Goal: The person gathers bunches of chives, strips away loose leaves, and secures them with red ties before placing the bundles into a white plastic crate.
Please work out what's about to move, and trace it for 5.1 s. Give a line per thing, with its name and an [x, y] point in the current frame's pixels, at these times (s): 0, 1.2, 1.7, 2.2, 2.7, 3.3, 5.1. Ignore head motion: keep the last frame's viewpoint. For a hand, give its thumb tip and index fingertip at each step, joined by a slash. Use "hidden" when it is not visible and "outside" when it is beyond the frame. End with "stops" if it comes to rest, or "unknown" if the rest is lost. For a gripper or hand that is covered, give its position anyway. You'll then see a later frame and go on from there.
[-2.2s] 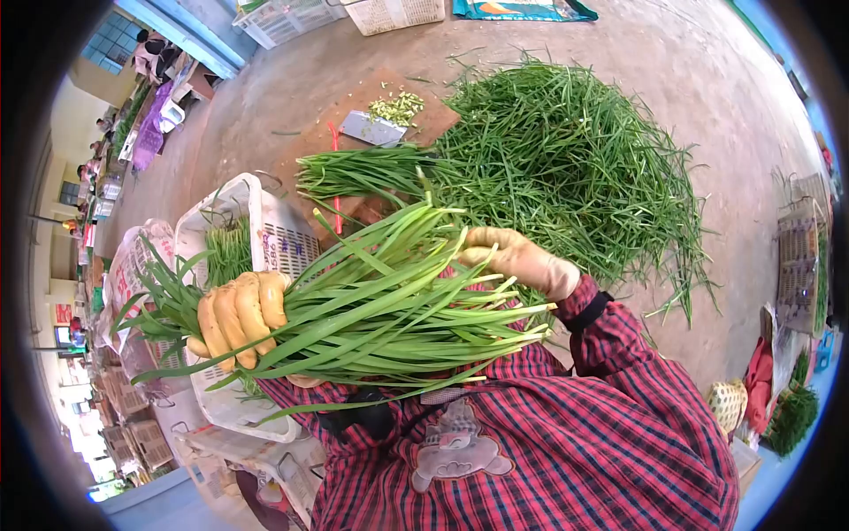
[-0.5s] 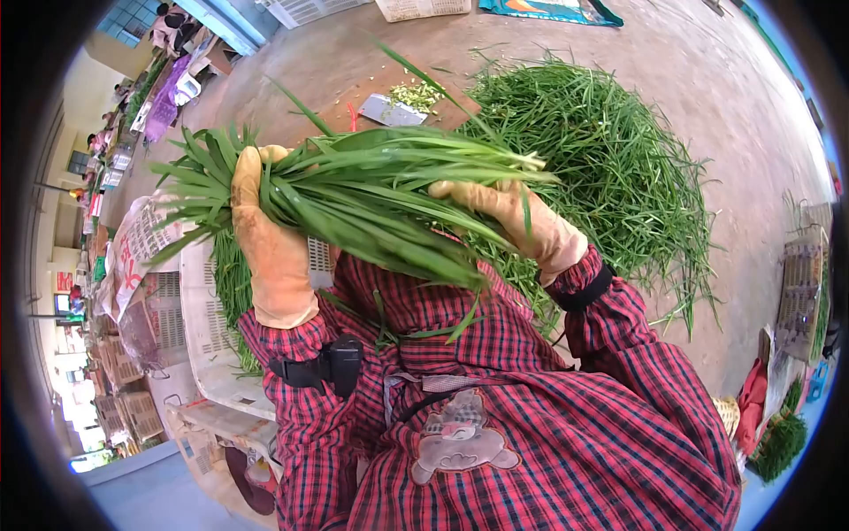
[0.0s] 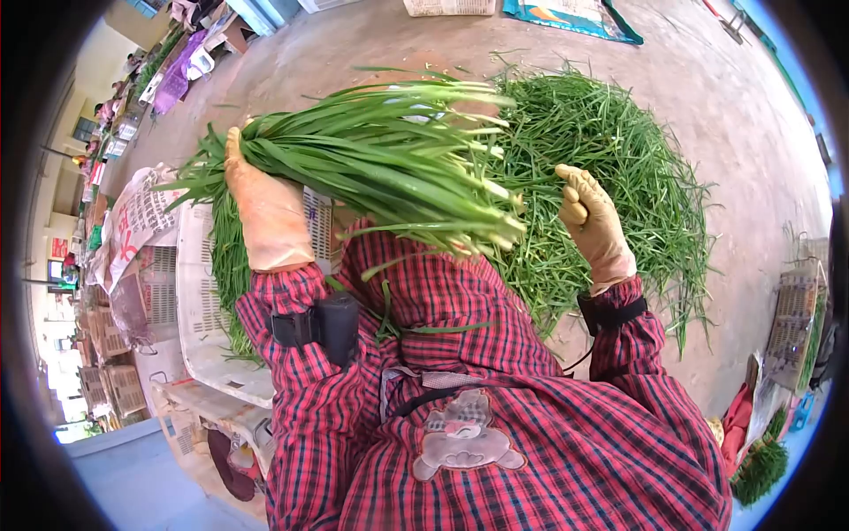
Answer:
bunch of green chives: [352, 157] [388, 180] [371, 185] [374, 187] [373, 172] [386, 147] [321, 170]
left hand: [240, 126]/[266, 115] [300, 165]/[300, 153] [272, 183]/[292, 165] [271, 190]/[284, 182] [273, 144]/[288, 135] [259, 119]/[280, 108] [228, 179]/[234, 161]
right hand: [576, 179]/[557, 168] [552, 213]/[532, 227] [515, 232]/[491, 193] [472, 223]/[457, 200] [512, 169]/[495, 175] [599, 144]/[583, 140] [504, 250]/[474, 234]

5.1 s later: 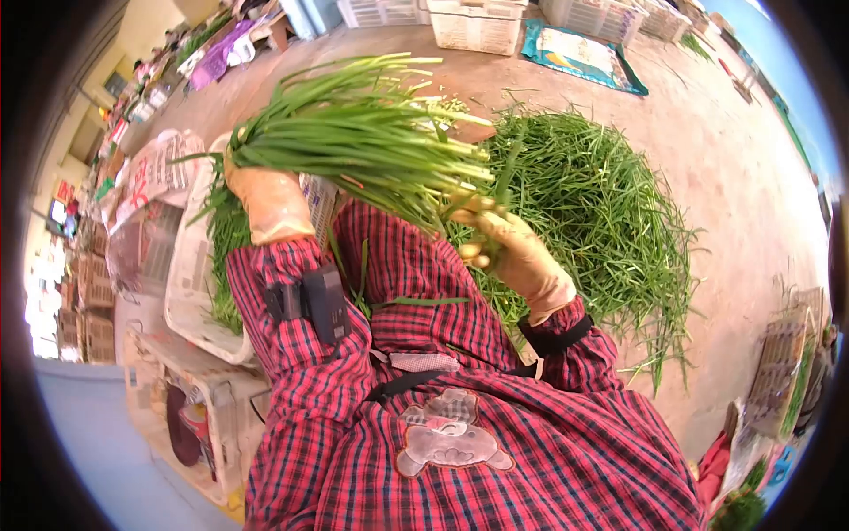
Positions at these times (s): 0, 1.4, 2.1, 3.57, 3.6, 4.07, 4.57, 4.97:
bunch of green chives: [345, 139] [356, 152] [361, 157] hidden hidden [361, 175] [362, 205] [358, 199]
left hand: [268, 125]/[275, 115] [291, 153]/[285, 140] [269, 156]/[292, 139] unknown
right hand: [487, 211]/[463, 202] [496, 191]/[489, 190] [480, 222]/[467, 211] [483, 179]/[471, 173] [472, 186]/[459, 178] [399, 186]/[391, 178] [460, 217]/[449, 227] [576, 212]/[572, 216]

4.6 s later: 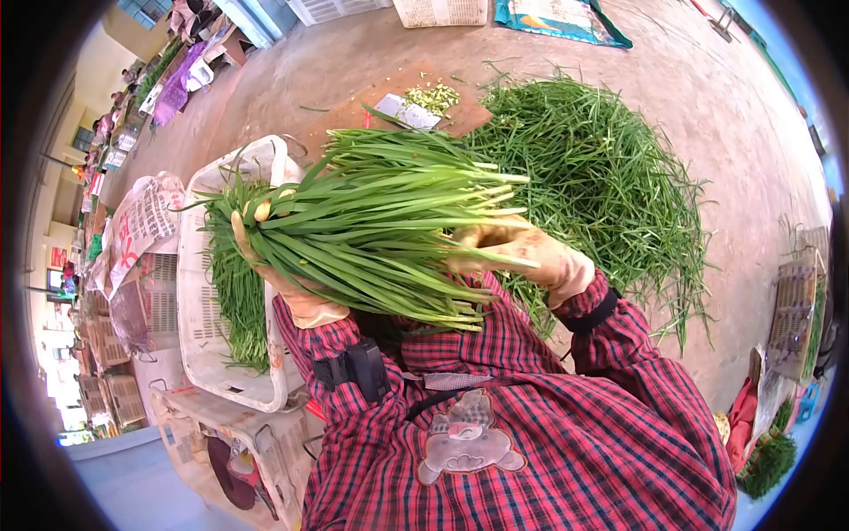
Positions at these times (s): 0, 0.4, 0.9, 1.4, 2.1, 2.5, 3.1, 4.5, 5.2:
bunch of green chives: [358, 232] [353, 237] [343, 247] [318, 259] [187, 311] [184, 344] [146, 314] [363, 256] [401, 261]
left hand: [290, 224]/[277, 196] [248, 226]/[264, 203] [192, 218]/[221, 261] [157, 292]/[178, 315] [79, 350]/[120, 383] [97, 362]/[137, 384] [108, 286]/[135, 301] [251, 294]/[245, 269] [238, 269]/[230, 253]
right hand: [470, 251]/[459, 259] [595, 218]/[590, 222] [538, 207]/[529, 193] [489, 228]/[472, 221] [355, 151]/[336, 166] [230, 229]/[238, 233] [267, 189]/[288, 241] [399, 284]/[379, 286] [453, 310]/[417, 294]

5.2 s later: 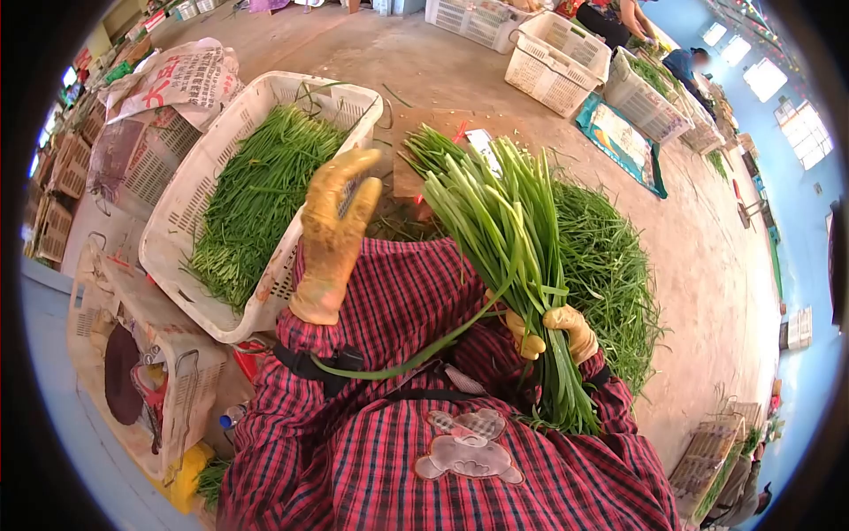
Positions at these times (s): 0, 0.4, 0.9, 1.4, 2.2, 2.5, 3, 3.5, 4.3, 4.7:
bunch of green chives: [520, 265] [516, 279] [516, 283] [531, 282] [514, 290] [528, 283] [475, 295] [458, 303] [456, 313] [450, 311]
left hand: [373, 180]/[369, 160] [435, 219]/[429, 196] [427, 197]/[428, 188] [431, 224]/[431, 211] [448, 233]/[450, 230] [424, 277]/[424, 245] [408, 249]/[438, 217] [398, 250]/[433, 232] [407, 248]/[429, 228] [398, 253]/[424, 234]
right hand: [555, 316]/[506, 297] [547, 328]/[509, 312] [549, 334]/[512, 312] [562, 328]/[520, 309] [537, 340]/[504, 326] [540, 345]/[518, 329] [485, 354]/[509, 280] [489, 357]/[499, 279] [427, 228]/[414, 202] [419, 213]/[404, 197]

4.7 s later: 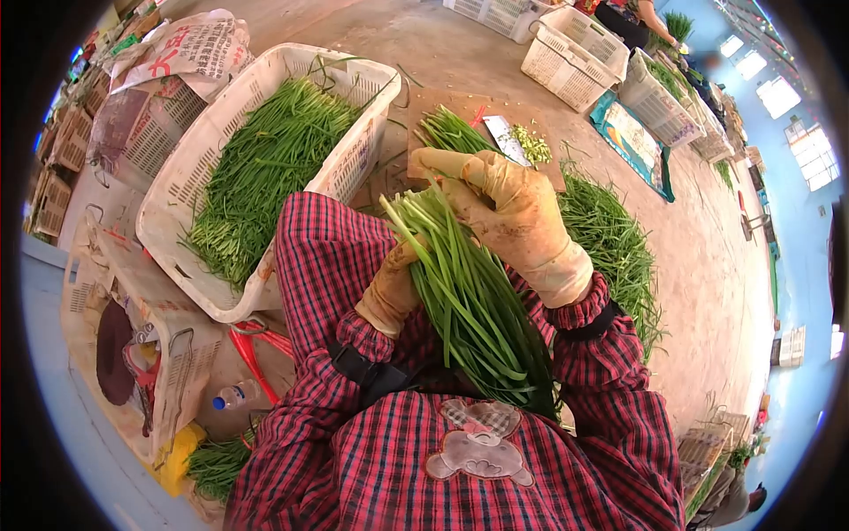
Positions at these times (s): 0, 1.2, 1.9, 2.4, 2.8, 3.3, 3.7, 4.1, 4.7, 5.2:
bunch of green chives: [471, 299] [477, 305] [472, 298] [433, 277] [473, 306] [492, 303] [495, 302] [490, 278] [413, 64] [581, 147]
left hand: [421, 234]/[447, 216] [430, 242]/[457, 206] [445, 232]/[465, 213] [381, 111]/[411, 114] [515, 212]/[528, 191] [524, 207]/[530, 194] [539, 252]/[558, 184] [507, 164]/[514, 145] outside [563, 127]/[552, 90]
right hand: [451, 193]/[436, 174] [524, 179]/[528, 166] [476, 233]/[482, 243] [552, 257]/[541, 235] [574, 179]/[543, 114] [525, 236]/[526, 177] [519, 216]/[522, 200] [567, 156]/[563, 130] [620, 227]/[604, 213] [607, 171]/[513, 128]

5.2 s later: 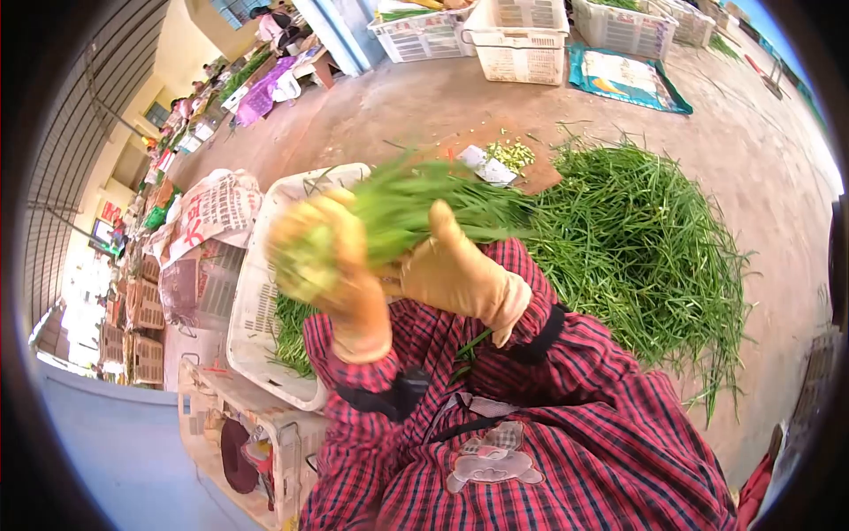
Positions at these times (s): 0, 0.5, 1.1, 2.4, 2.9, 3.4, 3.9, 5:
bunch of green chives: [391, 212] [412, 186] [388, 188] [348, 182] [479, 171] [490, 234] [471, 199] [448, 199]
left hand: [359, 216]/[330, 202] [449, 317]/[429, 257] [416, 274]/[423, 263] [403, 268]/[407, 264] [407, 238]/[410, 209] [463, 222]/[470, 212] [441, 203]/[445, 161] [415, 205]/[411, 200]
right hand: [441, 206]/[364, 221] [404, 221]/[396, 213] [388, 234]/[397, 214] [423, 247]/[415, 241] [404, 274]/[378, 205] [486, 256]/[474, 215] [467, 210]/[465, 197] [373, 179]/[371, 139]

